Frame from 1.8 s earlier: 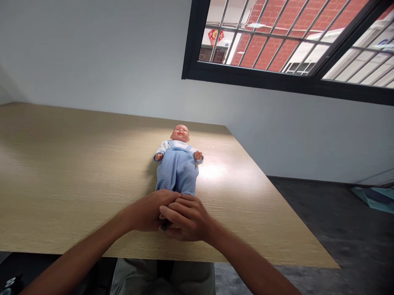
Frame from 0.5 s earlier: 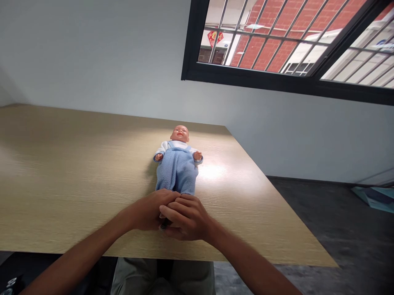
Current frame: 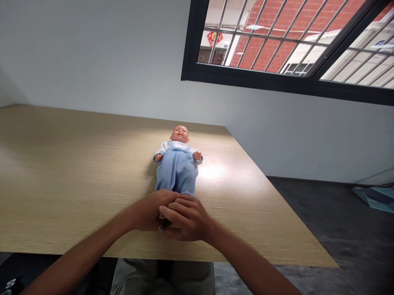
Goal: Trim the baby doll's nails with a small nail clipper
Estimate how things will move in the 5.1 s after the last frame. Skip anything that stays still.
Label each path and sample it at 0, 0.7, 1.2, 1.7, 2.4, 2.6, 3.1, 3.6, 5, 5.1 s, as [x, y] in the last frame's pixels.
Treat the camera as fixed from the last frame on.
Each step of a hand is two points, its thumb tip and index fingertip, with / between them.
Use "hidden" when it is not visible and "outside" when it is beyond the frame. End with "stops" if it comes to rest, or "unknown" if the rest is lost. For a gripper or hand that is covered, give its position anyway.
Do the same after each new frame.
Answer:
small metal nail clipper: [163, 226] [164, 205] [173, 163] [169, 167] [169, 165] [164, 162] stops
left hand: [168, 218]/[176, 209] [172, 214]/[177, 205] [177, 169]/[177, 167] [171, 172]/[172, 166] [172, 172]/[175, 170] [171, 171]/[173, 164] [171, 170]/[174, 167] stops
right hand: [163, 230]/[161, 212] [169, 208]/[171, 188] [172, 152]/[170, 147] [167, 160]/[166, 155] [163, 160]/[159, 160] [161, 168]/[159, 162] stops

